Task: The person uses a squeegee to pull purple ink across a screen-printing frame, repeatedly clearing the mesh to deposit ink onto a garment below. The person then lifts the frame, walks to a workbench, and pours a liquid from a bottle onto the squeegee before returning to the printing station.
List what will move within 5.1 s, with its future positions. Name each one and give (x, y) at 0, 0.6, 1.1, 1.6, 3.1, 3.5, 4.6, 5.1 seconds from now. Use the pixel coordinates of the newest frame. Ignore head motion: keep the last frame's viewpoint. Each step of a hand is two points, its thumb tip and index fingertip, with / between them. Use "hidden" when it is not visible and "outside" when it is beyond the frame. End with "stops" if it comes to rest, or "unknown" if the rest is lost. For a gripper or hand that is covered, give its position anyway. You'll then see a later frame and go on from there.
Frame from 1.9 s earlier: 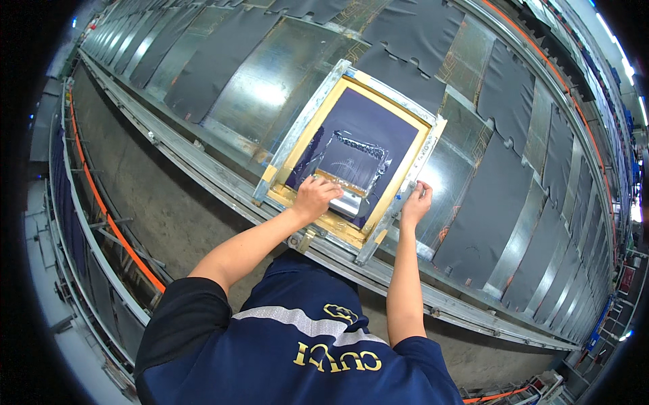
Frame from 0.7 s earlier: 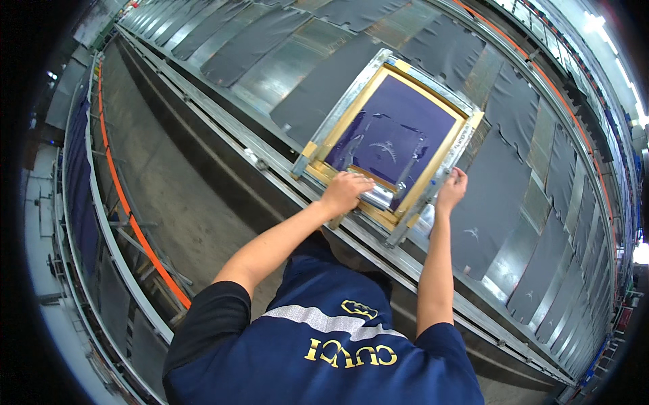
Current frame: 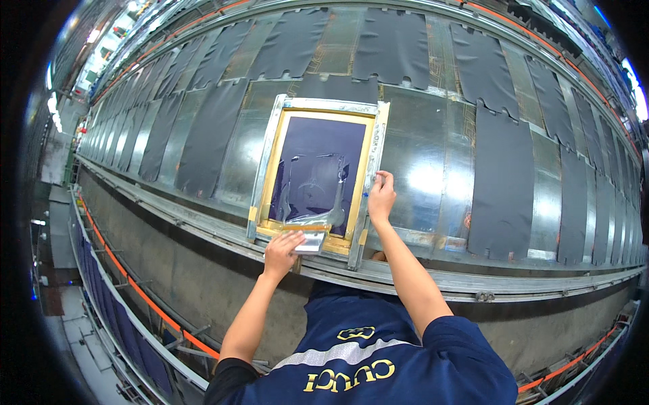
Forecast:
screen-printing frame with yellow border and purple mesh: (316, 172) (322, 180) (322, 179) (322, 175) (205, 160) (202, 161) (155, 151) (153, 154)
metal-handled squeegee: (303, 240) (317, 174) (320, 167) (309, 223) (196, 169) (199, 149) (145, 180) (143, 182)
left hand: (295, 249)/(304, 237) (307, 178)/(316, 174) (311, 169)/(318, 165) (299, 229)/(309, 221) (191, 170)/(196, 168) (195, 151)/(199, 147) (144, 186)/(146, 178) (140, 184)/(143, 180)
right hand: (379, 176)/(379, 173) (387, 177)/(387, 176) (387, 176)/(388, 175) (389, 167)/(389, 167) (237, 155)/(241, 155) (235, 153)/(238, 153) (171, 146)/(174, 146) (169, 146)/(173, 146)

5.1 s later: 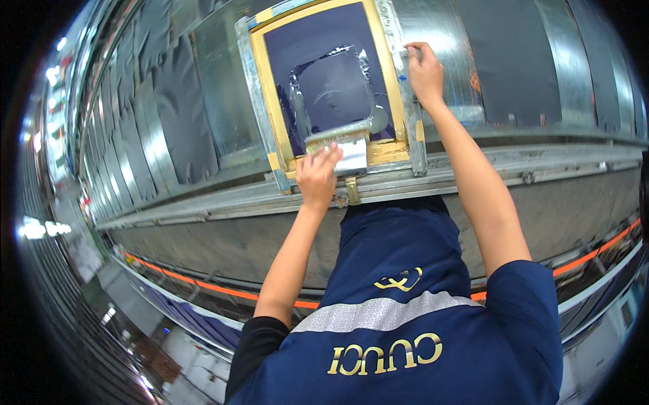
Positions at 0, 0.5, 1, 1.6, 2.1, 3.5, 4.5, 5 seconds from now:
screen-printing frame with yellow border and purple mesh: (330, 83) (335, 77) (334, 79) (275, 92) (189, 133) (177, 122) stops
metal-handled squeegee: (338, 152) (336, 105) (325, 74) (300, 163) (201, 184) (182, 197) (180, 200) (184, 195)
left hand: (323, 161)/(338, 146) (316, 114)/(331, 102) (315, 81)/(324, 70) (298, 172)/(301, 154) (197, 192)/(198, 180) (180, 197)/(181, 189) stops
right hand: (411, 48)/(409, 46) (413, 49)/(411, 48) (412, 47)/(410, 46) (352, 30)/(354, 27) (210, 110)/(214, 104) (202, 155)/(206, 118) (201, 158)/(205, 119) (205, 151)/(207, 115)

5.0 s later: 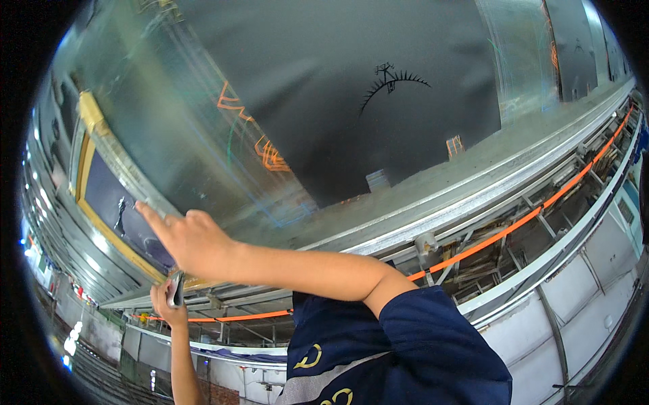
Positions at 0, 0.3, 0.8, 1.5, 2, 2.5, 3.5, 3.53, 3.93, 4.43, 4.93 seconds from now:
screen-printing frame with yellow border and purple mesh: (122, 211) (142, 208) (147, 212) (149, 211) (149, 211) (149, 211) (149, 211) (149, 211) (152, 210) (152, 202) (148, 202)
metal-handled squeegee: (176, 289) (181, 271) (199, 284) (174, 288) (167, 299) (170, 309) (152, 262) (153, 261) (196, 258) (186, 247) (121, 216)
left hand: (174, 290)/(169, 283) (176, 284)/(172, 273) (200, 288)/(196, 283) (189, 300)/(181, 296) (168, 297)/(172, 282) (177, 299)/(170, 293) (166, 274)/(164, 276) (166, 275)/(164, 277) (208, 273)/(198, 262) (182, 256)/(177, 242) (119, 224)/(115, 212)
right hand: (174, 246)/(147, 196) (183, 216)/(156, 182) (183, 197)/(158, 161) (189, 285)/(170, 288) (189, 315)/(171, 317) (174, 320)/(153, 323) (153, 195)/(141, 170) (153, 195)/(141, 170) (161, 180)/(154, 156) (162, 163)/(167, 150) (161, 168)/(164, 156)

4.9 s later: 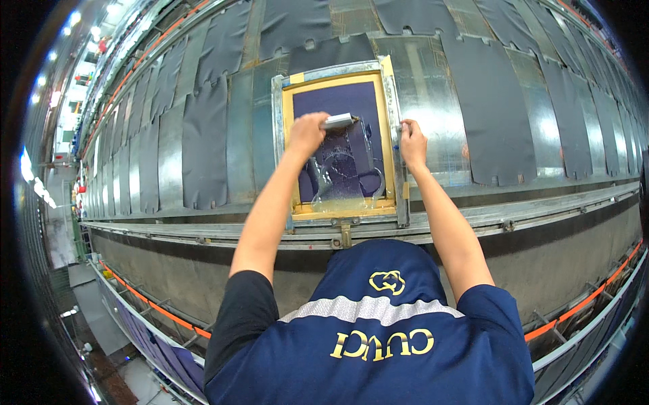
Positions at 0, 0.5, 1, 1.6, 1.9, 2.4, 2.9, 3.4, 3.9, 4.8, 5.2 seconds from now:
screen-printing frame with yellow border and purple mesh: (338, 142) (339, 141) (269, 148) (233, 157) (239, 153) (236, 161) (244, 164) (250, 164) (249, 164) (255, 165) (237, 163)
metal-handled squeegee: (331, 125) (342, 204) (268, 193) (232, 212) (248, 206) (224, 204) (220, 210) (238, 149) (239, 165) (247, 190) (235, 201)
left hand: (320, 127)/(328, 118) (337, 216)/(345, 200) (267, 205)/(266, 189) (231, 221)/(233, 207) (244, 218)/(246, 203) (222, 219)/(220, 213) (216, 220)/(213, 208) (232, 149)/(237, 145) (232, 170)/(238, 164) (243, 191)/(249, 189) (236, 214)/(234, 202)
right hand: (406, 123)/(404, 122) (410, 119)/(406, 118) (319, 122)/(320, 116) (265, 137)/(266, 135) (274, 124)/(277, 120) (274, 121)/(277, 118) (291, 137)/(291, 135) (295, 139)/(296, 138) (295, 141)/(297, 139) (301, 141)/(303, 139) (274, 129)/(277, 128)

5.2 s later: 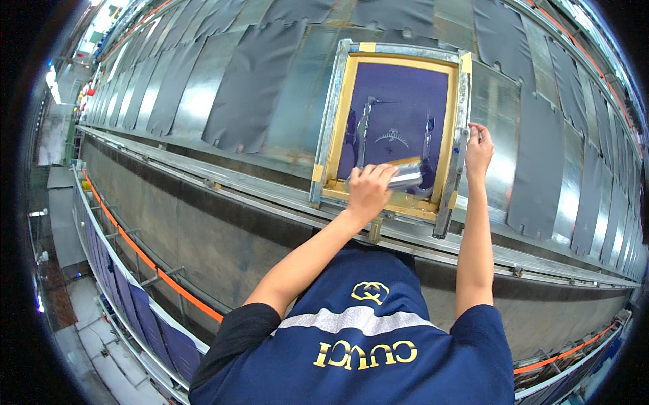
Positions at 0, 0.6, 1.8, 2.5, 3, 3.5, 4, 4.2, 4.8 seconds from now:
screen-printing frame with yellow border and purple mesh: (393, 130) (252, 108) (247, 108) (247, 109) (247, 107) (179, 102) (172, 105) stops
metal-handled squeegee: (396, 175) (230, 136) (238, 118) (245, 96) (233, 148) (170, 135) (158, 144) (166, 112) (166, 103)
left hand: (387, 190)/(396, 176) (222, 147)/(227, 133) (232, 119)/(239, 114) (242, 92)/(247, 91) (226, 157)/(233, 148) (167, 143)/(170, 133) (156, 149)/(158, 142) (162, 113)/(166, 108) (163, 106)/(165, 100)
right hand: (473, 129)/(469, 127) (309, 101)/(309, 101) (301, 104)/(302, 105) (299, 105)/(302, 104) (297, 92)/(301, 90) (203, 92)/(207, 91) (194, 97)/(197, 97) stops

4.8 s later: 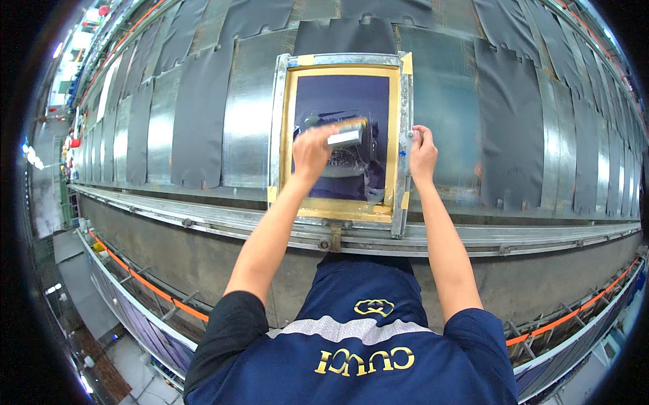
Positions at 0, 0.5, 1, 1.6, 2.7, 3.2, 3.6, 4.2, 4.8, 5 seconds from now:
screen-printing frame with yellow border and purple mesh: (341, 139) (343, 136) (340, 138) (222, 137) (207, 141) (208, 142) (208, 143) (181, 140) (142, 151) (145, 151)
metal-handled squeegee: (337, 136) (341, 152) (341, 187) (226, 188) (203, 176) (205, 174) (206, 137) (183, 185) (141, 190) (144, 187)
left hand: (325, 141)/(336, 131) (329, 150)/(340, 143) (333, 192)/(342, 187) (222, 199)/(225, 185) (197, 180)/(202, 175) (199, 177)/(205, 171) (199, 137)/(206, 130) (182, 195)/(181, 182) (140, 198)/(139, 188) (142, 194)/(143, 185)
right hand: (418, 131)/(416, 129) (421, 131)/(419, 128) (421, 128)/(420, 126) (275, 122)/(278, 119) (252, 127)/(255, 125) (253, 128)/(257, 126) (252, 126)/(255, 123) (208, 121)/(213, 117) (157, 140)/(160, 137) (160, 140)/(163, 138)

